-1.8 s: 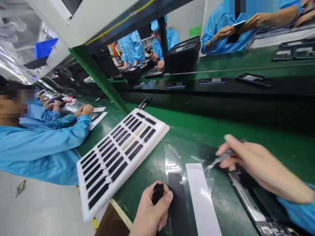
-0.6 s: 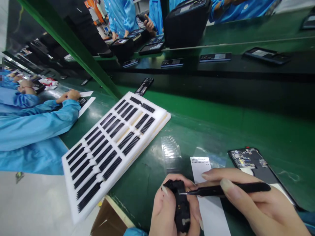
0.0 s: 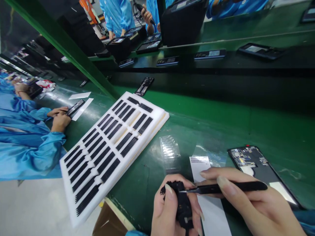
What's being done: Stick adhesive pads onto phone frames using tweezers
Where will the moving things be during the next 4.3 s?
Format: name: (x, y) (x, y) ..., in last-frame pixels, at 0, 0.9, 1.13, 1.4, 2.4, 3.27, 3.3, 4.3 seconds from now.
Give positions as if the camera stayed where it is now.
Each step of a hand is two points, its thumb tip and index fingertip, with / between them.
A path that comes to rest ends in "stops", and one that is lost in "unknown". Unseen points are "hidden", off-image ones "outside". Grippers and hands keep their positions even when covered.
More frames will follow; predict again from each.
black tweezers: (224, 188) (240, 140) (241, 140) (241, 140) (254, 159) (259, 161) (260, 161) (235, 155)
stack of black plastic parts: (181, 203) (199, 169) (203, 169) (203, 168) (207, 168) (209, 166) (209, 167) (200, 182)
left hand: (169, 183)/(189, 187) (183, 167)/(201, 153) (187, 167)/(207, 152) (187, 167)/(207, 151) (202, 153)/(218, 162) (213, 167)/(223, 162) (214, 167)/(223, 163) (180, 181)/(204, 166)
right hand: (216, 182)/(200, 180) (235, 133)/(226, 143) (237, 133)/(227, 143) (237, 133)/(228, 144) (247, 152)/(242, 175) (248, 157)/(239, 172) (249, 158)/(239, 173) (230, 153)/(224, 160)

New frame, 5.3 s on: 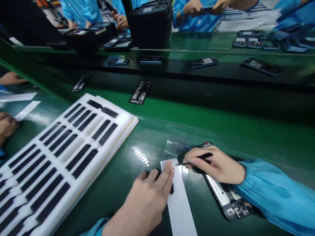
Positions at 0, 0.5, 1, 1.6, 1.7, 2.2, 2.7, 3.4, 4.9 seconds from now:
black tweezers: (198, 158) (198, 165) (234, 144) (224, 147) (224, 147) (237, 128) (244, 139) (240, 141) hidden
stack of black plastic parts: (171, 188) (171, 188) (145, 170) (153, 165) (153, 166) (191, 199) (209, 201) (227, 202) hidden
black and silver phone frame: (224, 187) (224, 187) (224, 187) (224, 187) (224, 187) (224, 187) (224, 187) (234, 176) (266, 109)
left hand: (154, 191)/(172, 169) (154, 192)/(172, 169) (152, 168)/(152, 159) (159, 164)/(164, 170) (161, 166)/(164, 171) (187, 194)/(198, 186) (228, 209)/(241, 199) (220, 209)/(241, 198) unknown
right hand: (190, 160)/(186, 166) (193, 165)/(180, 163) (226, 141)/(218, 149) (218, 143)/(209, 153) (219, 145)/(209, 151) (244, 119)/(228, 125) (240, 129)/(240, 139) (236, 133)/(239, 142) (180, 94)/(181, 94)

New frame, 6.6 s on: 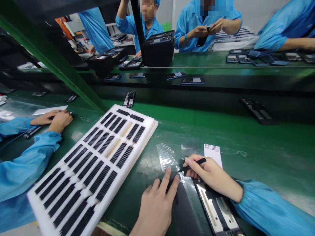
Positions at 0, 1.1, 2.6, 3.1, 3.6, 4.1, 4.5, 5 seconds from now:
black tweezers: (192, 165) (207, 182) (243, 142) (231, 140) (211, 145) (211, 147) (211, 146) (215, 152)
stack of black plastic parts: hidden (175, 196) (210, 164) hidden hidden hidden hidden (193, 165)
left hand: (164, 195)/(177, 177) (164, 184)/(180, 185) (195, 164)/(211, 150) (176, 163)/(190, 150) (173, 175)/(190, 158) (174, 175)/(190, 158) (179, 167)/(188, 151) (196, 166)/(201, 166)
right hand: (184, 159)/(184, 168) (202, 174)/(191, 172) (240, 134)/(233, 144) (228, 134)/(224, 144) (205, 140)/(206, 150) (206, 142)/(206, 151) (207, 140)/(201, 146) (211, 147)/(205, 152)

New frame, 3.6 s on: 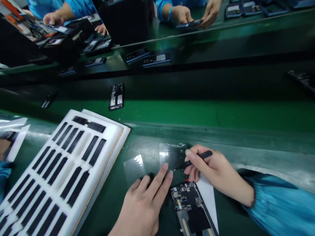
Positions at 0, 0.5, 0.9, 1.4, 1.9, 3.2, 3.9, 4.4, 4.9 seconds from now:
black tweezers: (194, 160) (195, 162) (196, 161) (198, 177) (196, 182) (237, 149) (237, 152) stops
stack of black plastic parts: hidden hidden hidden (167, 197) (169, 199) (199, 180) (199, 180) (200, 181) (201, 182)
left hand: (148, 201)/(171, 174) (149, 200)/(171, 173) (152, 193)/(164, 171) (171, 198)/(179, 197) (174, 202)/(183, 203) (181, 180)/(200, 160) (180, 178)/(199, 160) (179, 179)/(199, 161) (180, 183)/(200, 161)
right hand: (186, 154)/(189, 165) (188, 156)/(189, 167) (188, 154)/(183, 160) (193, 168)/(184, 176) (192, 173)/(183, 180) (228, 141)/(221, 151) (224, 148)/(223, 158) (222, 152)/(221, 159) (223, 151)/(222, 158)

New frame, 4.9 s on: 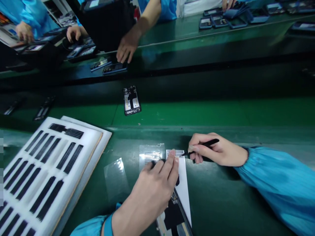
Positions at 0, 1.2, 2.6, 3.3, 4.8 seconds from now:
black tweezers: (201, 147) (200, 141) (173, 195) (180, 161) hidden
stack of black plastic parts: (177, 180) (169, 173) (123, 219) hidden outside
black and silver phone frame: (174, 215) (174, 215) (174, 215) (175, 221) outside
left hand: (158, 183)/(177, 160) (156, 178)/(169, 158) (132, 221)/(137, 199) outside outside
right hand: (190, 147)/(192, 155) (192, 139)/(189, 144) (163, 192)/(161, 196) (175, 148)/(174, 161) (194, 202)/(196, 204)

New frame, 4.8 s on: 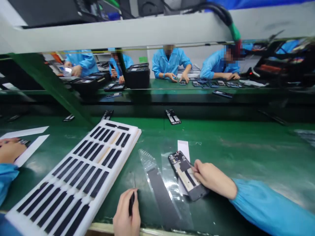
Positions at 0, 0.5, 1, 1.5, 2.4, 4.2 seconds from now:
black tweezers: hidden hidden hidden (177, 148) (164, 158) (180, 130)
stack of black plastic parts: (131, 203) hidden hidden hidden hidden (142, 170)
black and silver phone frame: (188, 175) (187, 143) (186, 115) stops
black and silver phone frame: (173, 117) (173, 117) (177, 125) (184, 167) stops
right hand: (193, 164)/(195, 167) (184, 117)/(187, 114) (173, 126)/(178, 118) (172, 134)/(173, 149) (161, 154)/(157, 158) (179, 128)/(176, 132)

